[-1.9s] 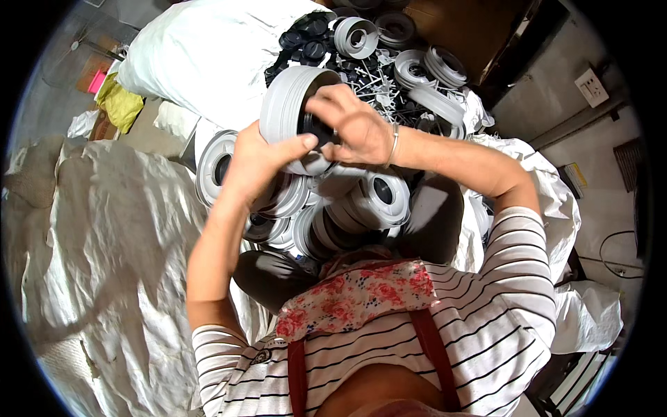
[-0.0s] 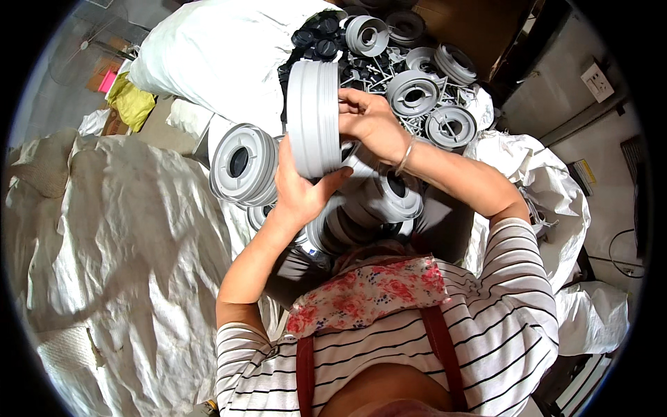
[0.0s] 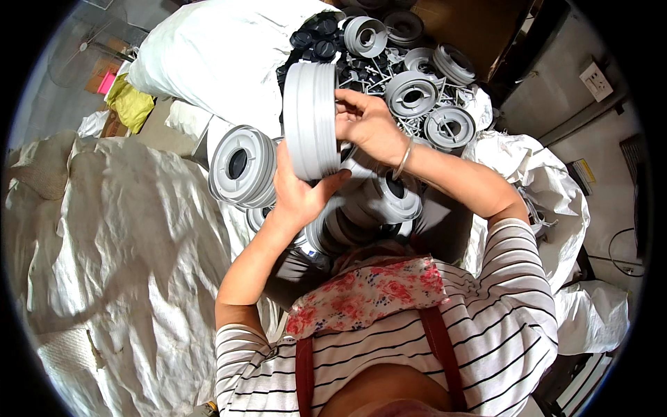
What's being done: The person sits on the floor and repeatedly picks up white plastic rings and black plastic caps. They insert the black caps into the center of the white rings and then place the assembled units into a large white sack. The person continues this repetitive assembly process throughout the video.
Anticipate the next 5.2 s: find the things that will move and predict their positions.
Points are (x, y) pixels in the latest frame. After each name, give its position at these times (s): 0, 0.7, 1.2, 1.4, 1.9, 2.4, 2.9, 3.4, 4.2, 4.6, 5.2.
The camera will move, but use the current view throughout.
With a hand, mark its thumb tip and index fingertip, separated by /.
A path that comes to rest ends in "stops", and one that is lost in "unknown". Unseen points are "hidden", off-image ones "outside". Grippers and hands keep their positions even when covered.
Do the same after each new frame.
white plastic ring: (311, 120) (314, 127) (340, 120) (325, 127) (332, 127) (328, 119) (328, 119) (328, 119) (328, 119) hidden hidden
black plastic cap: hidden (332, 133) (323, 110) (317, 122) (328, 118) (326, 116) (326, 116) (326, 116) hidden hidden hidden
white plastic ring: (411, 95) (411, 95) (411, 95) (411, 95) (368, 27) (284, 81) (278, 84) (269, 87) (279, 120) (287, 129) (293, 102)
black plastic cap: hidden hidden hidden hidden hidden hidden hidden hidden (309, 113) (309, 134) hidden
left hand: (347, 171)/(314, 133) (329, 156)/(324, 131) (335, 177)/(326, 126) (331, 173)/(324, 128) (273, 92)/(299, 108) (259, 90)/(267, 88) (271, 94)/(278, 95) (270, 100)/(263, 94) (302, 137)/(294, 119) (286, 137)/(290, 125) (319, 160)/(281, 116)
right hand: (322, 122)/(320, 98) (341, 153)/(316, 112) (344, 101)/(327, 114) (368, 88)/(374, 77) (401, 55)/(402, 33) (351, 77)/(364, 79) (353, 88)/(359, 85) (323, 74)/(325, 73) (315, 135)/(295, 93) (320, 150)/(294, 118) (305, 92)/(289, 100)

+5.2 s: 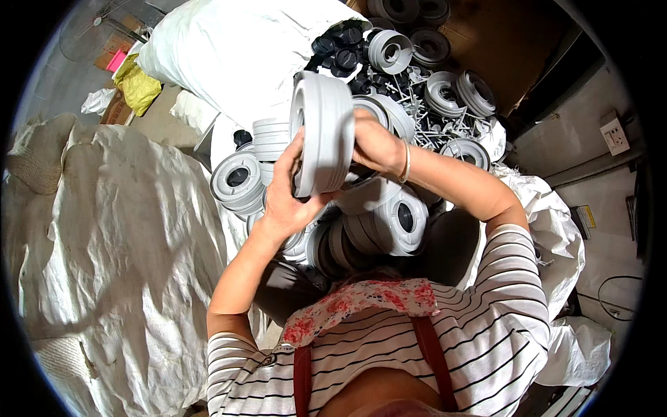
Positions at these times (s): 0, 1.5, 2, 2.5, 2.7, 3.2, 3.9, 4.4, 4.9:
white plastic ring: (322, 133) (190, 122) hidden hidden hidden hidden hidden hidden hidden
stack of white plastic rings: (271, 146) (271, 146) (285, 143) hidden hidden hidden hidden hidden hidden
stack of white plastic rings: (239, 181) (239, 181) (239, 181) (239, 181) (239, 181) (239, 181) (254, 174) (261, 162) (259, 117)
white plastic rings with black caps: hidden hidden hidden (234, 309) (234, 309) (234, 309) (207, 175) (230, 173) (188, 197)
left hand: (335, 189)/(301, 138) (212, 95)/(227, 84) (292, 179)/(273, 159) (67, 277)/(23, 209) unknown
right hand: (329, 114)/(310, 119) (306, 45)/(311, 55) (291, 93)/(295, 110) outside unknown

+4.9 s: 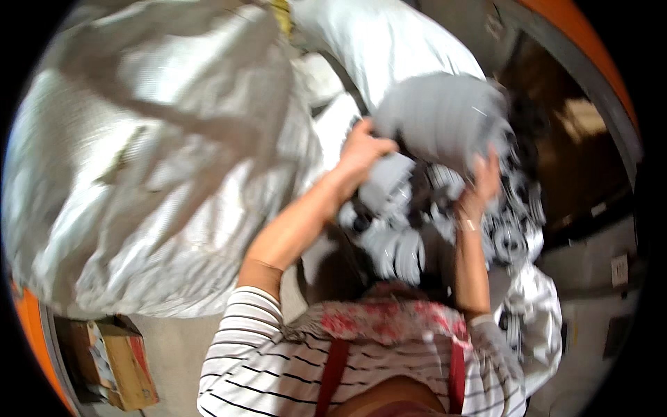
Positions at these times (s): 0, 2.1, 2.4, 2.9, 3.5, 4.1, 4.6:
white plastic ring with black cap: hidden (426, 163) (365, 151) (360, 157) (462, 167) (475, 171) (472, 173)
white plastic ring with black cap: (461, 206) (461, 206) (463, 197) (493, 148) hidden hidden hidden
stack of white plastic rings: (413, 195) (413, 195) (413, 195) (413, 195) (413, 195) (421, 196) (432, 190)
left hand: (395, 146)/(389, 125) (342, 1)/outside (346, 145)/(335, 150) (349, 154)/(347, 160) (448, 164)/(450, 161) (404, 187)/(393, 191) (412, 178)/(411, 180)
right hand: (476, 161)/(485, 145) (450, 67)/(458, 63) (456, 209)/(452, 189) (509, 161)/(508, 154) (487, 153)/(476, 154) (485, 166)/(479, 166) (481, 172)/(477, 170)

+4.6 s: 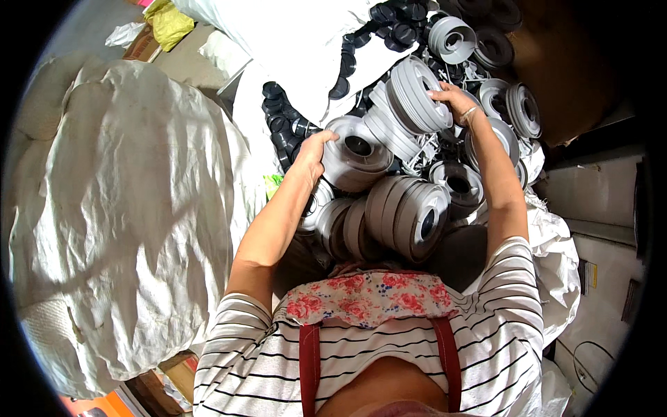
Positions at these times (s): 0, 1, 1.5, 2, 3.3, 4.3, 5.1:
stack of white plastic rings: (384, 219) (384, 219) (384, 219) (384, 219) (388, 189) hidden hidden

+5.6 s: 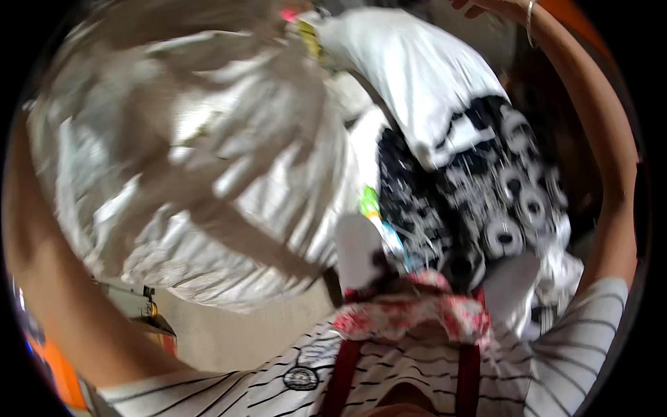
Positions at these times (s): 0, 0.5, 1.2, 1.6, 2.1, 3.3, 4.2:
white plastic ring with black cap: (464, 268) (464, 270) (488, 180) (484, 129) hidden hidden hidden
white plastic ring with black cap: (504, 237) (507, 235) (536, 169) (522, 116) hidden hidden hidden
white plastic ring with black cap: (512, 186) (512, 186) (512, 186) (512, 186) (512, 186) (512, 186) (444, 194)
right hand: outside/(447, 1) (477, 249)/(488, 240) (515, 176)/(526, 154) (507, 85)/(497, 79) unknown

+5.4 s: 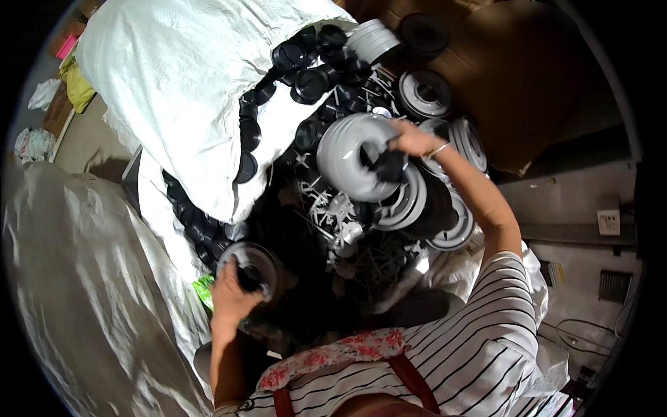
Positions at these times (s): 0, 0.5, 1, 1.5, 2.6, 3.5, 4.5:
white plastic ring with black cap: (250, 274) (205, 275) stops
white plastic ring: (362, 156) (300, 223) stops
white plastic ring: (424, 94) (425, 95) (319, 194) stops
white plastic ring: (372, 42) (372, 42) (372, 42) (385, 83) (387, 159) (380, 208) (380, 208)
white plastic ring: hidden (315, 265) (315, 265) (317, 265) (317, 294) (257, 305) (265, 342)
left hand: (257, 292)/(230, 259) (264, 267)/(241, 242) (286, 278)/(266, 248) (293, 282)/(276, 254) (313, 297)/(300, 282) (273, 331)/(245, 301) (258, 345)/(259, 326)
right hand: (390, 147)/(378, 129) (405, 120)/(420, 102) (387, 95)/(381, 62) (410, 93)/(400, 60) (390, 183)/(391, 158) (314, 253)/(317, 242) (292, 331)/(295, 317)

